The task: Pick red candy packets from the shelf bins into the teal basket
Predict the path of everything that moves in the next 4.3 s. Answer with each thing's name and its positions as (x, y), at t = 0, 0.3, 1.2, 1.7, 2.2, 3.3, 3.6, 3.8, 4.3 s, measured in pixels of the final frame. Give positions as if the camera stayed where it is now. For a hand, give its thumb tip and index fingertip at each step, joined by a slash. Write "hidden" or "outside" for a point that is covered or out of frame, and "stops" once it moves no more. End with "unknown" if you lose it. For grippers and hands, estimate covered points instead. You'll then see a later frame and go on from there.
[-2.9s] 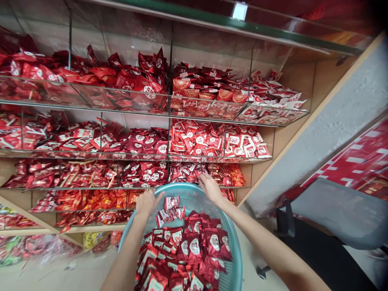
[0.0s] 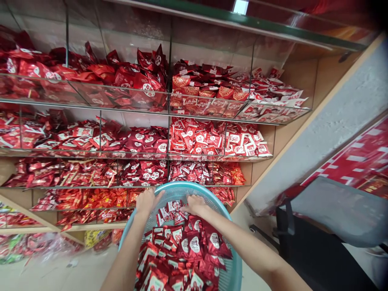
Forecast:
small red candy packet: hidden hidden hidden hidden hidden (188, 173) (187, 176) (187, 178) (180, 192)
right hand: (181, 211)/(186, 200) (179, 220)/(185, 203) (190, 198)/(187, 200) (201, 206)/(198, 209) (198, 178)/(193, 176) (187, 170)/(187, 172) (189, 178)/(187, 178) (191, 182)/(187, 183) (188, 190)/(186, 191)

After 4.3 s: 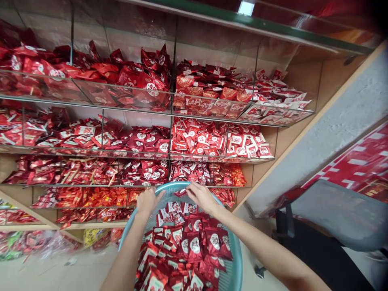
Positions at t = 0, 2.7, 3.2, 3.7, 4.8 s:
small red candy packet: hidden (194, 170) (192, 178) (191, 180) hidden
right hand: (189, 191)/(186, 191) (192, 171)/(191, 168) (194, 181)/(190, 181) (194, 181)/(191, 182) (171, 204)/(172, 208)

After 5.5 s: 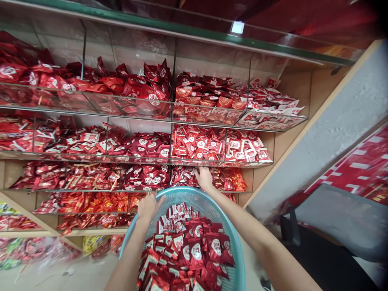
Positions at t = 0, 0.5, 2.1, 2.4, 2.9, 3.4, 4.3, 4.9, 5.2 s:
small red candy packet: hidden hidden (189, 185) (183, 196) (179, 205) hidden hidden hidden hidden
right hand: (196, 171)/(196, 169) (195, 170)/(199, 168) (188, 181)/(189, 183) (187, 191)/(187, 192) (175, 208)/(180, 202) unknown

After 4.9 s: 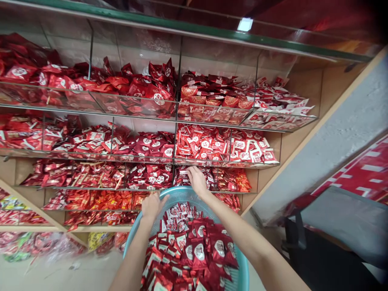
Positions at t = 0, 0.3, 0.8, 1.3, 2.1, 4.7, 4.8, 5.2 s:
small red candy packet: hidden hidden (195, 183) (194, 204) hidden hidden hidden hidden
right hand: (189, 172)/(186, 172) (191, 174)/(192, 177) (194, 179)/(194, 181) (191, 199)/(192, 198) (200, 183)/(196, 182) (185, 198)/(182, 198) (186, 198)/(183, 197) (203, 183)/(203, 183)

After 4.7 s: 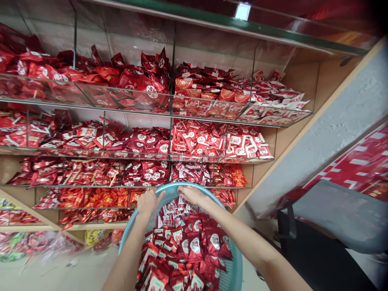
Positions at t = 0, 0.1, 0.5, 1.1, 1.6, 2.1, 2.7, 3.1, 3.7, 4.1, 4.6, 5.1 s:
teal plastic basket: hidden hidden (180, 245) (180, 245) (181, 245) (179, 247) (178, 245) (178, 229) (179, 231) (179, 233) (179, 242) (177, 240)
small red candy packet: hidden hidden hidden hidden (197, 170) (193, 186) (179, 208) hidden hidden hidden hidden hidden
right hand: (181, 195)/(178, 194) (182, 194)/(178, 193) (198, 179)/(198, 179) (201, 177)/(199, 175) (199, 170)/(198, 172) (198, 186)/(199, 188) (179, 209)/(177, 213) (186, 193)/(184, 193) (201, 182)/(198, 182) (209, 178)/(207, 175) (210, 174)/(209, 172) (205, 188)/(205, 185)

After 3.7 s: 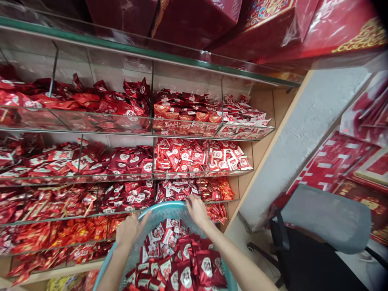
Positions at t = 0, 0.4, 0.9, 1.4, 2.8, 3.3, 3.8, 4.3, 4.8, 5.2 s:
teal plastic basket: (167, 264) (168, 265) (168, 277) (165, 275) (168, 285) (170, 283) (170, 285) (170, 281) stops
small red candy packet: hidden hidden hidden (192, 206) (179, 226) (164, 243) hidden hidden hidden hidden
right hand: (189, 201)/(187, 200) (198, 195)/(196, 192) (198, 190)/(197, 189) (193, 208)/(192, 203) (178, 221)/(178, 215) (163, 252)/(156, 239) (161, 241)/(156, 239) (172, 219)/(167, 219) (197, 194)/(193, 194) (197, 191)/(196, 191)

